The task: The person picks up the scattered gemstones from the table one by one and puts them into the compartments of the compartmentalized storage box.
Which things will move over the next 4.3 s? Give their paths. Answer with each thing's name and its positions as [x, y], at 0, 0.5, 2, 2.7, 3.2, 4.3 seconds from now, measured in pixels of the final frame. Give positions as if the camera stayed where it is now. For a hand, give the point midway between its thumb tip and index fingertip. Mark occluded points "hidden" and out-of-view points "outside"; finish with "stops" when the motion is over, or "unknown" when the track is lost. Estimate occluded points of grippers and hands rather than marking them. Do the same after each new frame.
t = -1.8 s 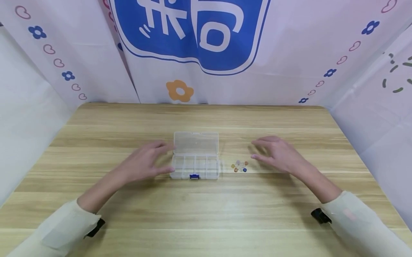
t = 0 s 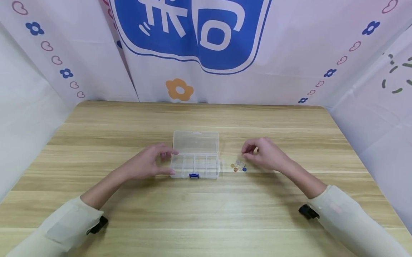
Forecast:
amber gemstone: [243, 156] [234, 155] [215, 154] [205, 155] [200, 155] [187, 157]
right hand: [237, 157] [229, 155] [210, 155] [200, 155] [195, 156] [182, 158]

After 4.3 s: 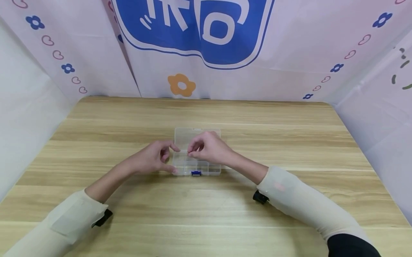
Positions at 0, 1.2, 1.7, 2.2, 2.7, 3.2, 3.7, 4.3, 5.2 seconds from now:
silvery lilac gemstone: [240, 159] [240, 159] [240, 159] [240, 159] [240, 159] [240, 159] [240, 159] [240, 159] [236, 146]
right hand: [184, 155] [176, 156] [178, 155] [197, 151] [212, 148] [231, 150] [232, 157] [233, 159] [231, 148]

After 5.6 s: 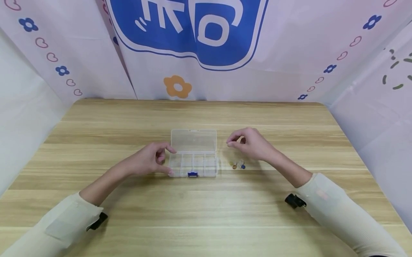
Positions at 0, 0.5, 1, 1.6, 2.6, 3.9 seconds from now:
silvery lilac gemstone: [227, 144] [221, 146] [213, 151] [200, 156] [185, 162] [178, 165]
right hand: [223, 145] [216, 147] [208, 151] [196, 156] [180, 162] [172, 166]

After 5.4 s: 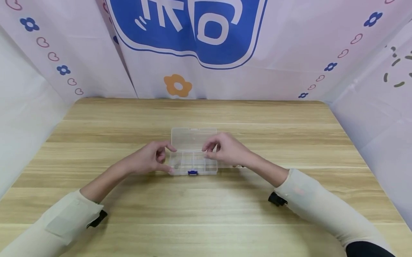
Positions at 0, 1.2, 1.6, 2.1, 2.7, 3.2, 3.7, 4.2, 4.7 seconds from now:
yellow gemstone: hidden [231, 161] [230, 162] [230, 161] [229, 157] [228, 154] [226, 152] [225, 150] [222, 149]
right hand: [199, 155] [223, 158] [224, 162] [224, 162] [224, 157] [224, 155] [222, 153] [221, 151] [217, 150]

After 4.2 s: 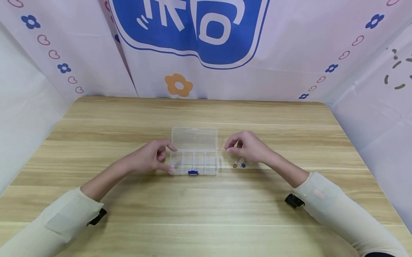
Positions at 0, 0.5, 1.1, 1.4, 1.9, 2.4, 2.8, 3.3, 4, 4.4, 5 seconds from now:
yellow gemstone: [226, 150] [223, 149] [215, 151] [211, 152] [204, 152] [197, 153] [192, 154] [190, 154] [189, 153] [185, 159] [185, 159]
right hand: [221, 151] [218, 150] [210, 151] [206, 153] [199, 154] [192, 154] [188, 155] [185, 155] [185, 154] [193, 151] [214, 150]

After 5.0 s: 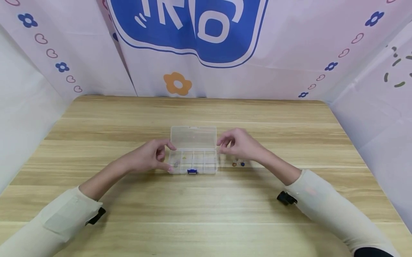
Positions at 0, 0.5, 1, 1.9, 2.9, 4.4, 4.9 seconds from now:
clear gemstone: [239, 161] [239, 161] [239, 161] [239, 161] [239, 159] [235, 152] [232, 150]
right hand: [213, 149] [225, 151] [231, 152] [236, 155] [233, 159] [230, 152] [227, 151]

